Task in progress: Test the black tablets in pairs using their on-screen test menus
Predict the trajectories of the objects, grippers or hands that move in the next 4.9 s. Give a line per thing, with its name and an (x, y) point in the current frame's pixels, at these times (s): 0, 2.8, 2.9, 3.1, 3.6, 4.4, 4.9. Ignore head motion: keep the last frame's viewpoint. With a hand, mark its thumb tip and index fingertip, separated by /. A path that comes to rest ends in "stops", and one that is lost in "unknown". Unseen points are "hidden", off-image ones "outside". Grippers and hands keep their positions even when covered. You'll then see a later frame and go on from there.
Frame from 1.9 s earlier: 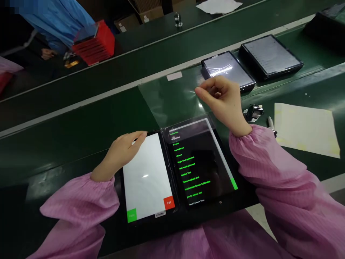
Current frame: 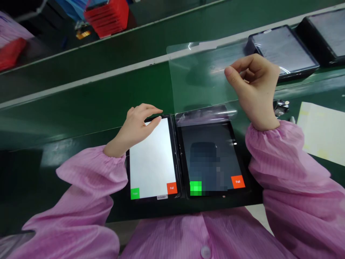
clear protective film: hidden (134, 165) (162, 164) (159, 165) (154, 145) (145, 112) (151, 100)
left hand: (160, 117)/(163, 115) (85, 158)/(91, 164) (125, 137)/(135, 133) (123, 130)/(133, 128) (150, 142)/(161, 132) (129, 118)/(143, 123) (124, 116)/(139, 123)

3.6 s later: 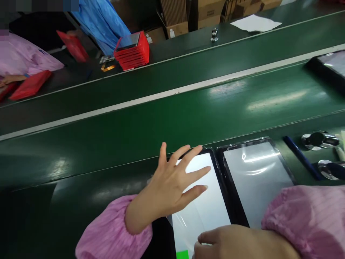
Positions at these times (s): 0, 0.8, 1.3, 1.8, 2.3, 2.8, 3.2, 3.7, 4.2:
clear protective film: (192, 182) (183, 145) (194, 135) (192, 135) (193, 142) (190, 156) (193, 193) (196, 196) (200, 204)
left hand: (200, 183)/(208, 170) (166, 152)/(175, 155) (160, 150)/(172, 155) (192, 211)/(164, 186) outside/(163, 216) (203, 257)/(167, 225) outside/(164, 232) outside/(168, 231) outside

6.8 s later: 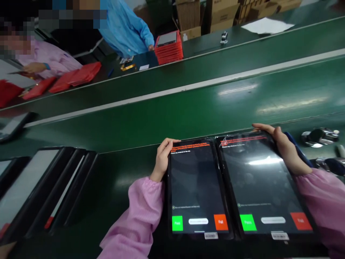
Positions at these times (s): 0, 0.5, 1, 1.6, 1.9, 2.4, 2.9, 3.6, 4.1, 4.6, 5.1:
left hand: (175, 139)/(178, 143) (173, 139)/(176, 143) (164, 199)/(159, 184) (165, 217)/(160, 200) (169, 218)/(162, 199) (177, 161)/(179, 154) (179, 160)/(181, 153) (167, 166)/(164, 150) (166, 142)/(169, 137) (172, 153)/(168, 137) (171, 156)/(166, 139)
right hand: (274, 124)/(249, 127) (271, 125)/(247, 128) (289, 195)/(281, 188) (278, 249)/(250, 236) (274, 232)/(254, 224) (232, 155)/(228, 149) (232, 151)/(227, 150) (260, 145)/(252, 136) (267, 130)/(254, 125) (267, 151)/(258, 127) (273, 141)/(265, 128)

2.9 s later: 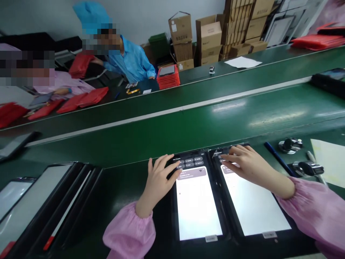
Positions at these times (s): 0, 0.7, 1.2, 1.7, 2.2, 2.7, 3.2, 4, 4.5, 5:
black tablet: (251, 191) (251, 191) (249, 189) (249, 189) (250, 185) (241, 157) (232, 129) (226, 124) stops
black tablet: (196, 196) (196, 196) (194, 195) (194, 196) (195, 192) (196, 197) (174, 139) (196, 119) stops
black tablet: hidden hidden hidden hidden hidden hidden (250, 194) (239, 186) stops
left hand: (180, 169)/(181, 164) (170, 175)/(167, 162) (168, 154)/(170, 150) (174, 164)/(170, 150) (173, 166)/(168, 152) (168, 191)/(174, 190) (160, 129)/(162, 136) (191, 165)/(188, 159) (190, 171)/(189, 162) (219, 170)/(214, 174)
right hand: (224, 159)/(220, 159) (244, 152)/(238, 146) (249, 141)/(240, 137) (252, 157)/(243, 138) (254, 149)/(249, 139) unknown

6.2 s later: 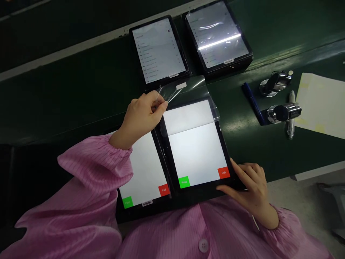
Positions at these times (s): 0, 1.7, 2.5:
clear protective film: (189, 105) (195, 186) (196, 193)
right hand: (219, 179)/(233, 157) (213, 210)/(202, 191) (226, 195)/(217, 194)

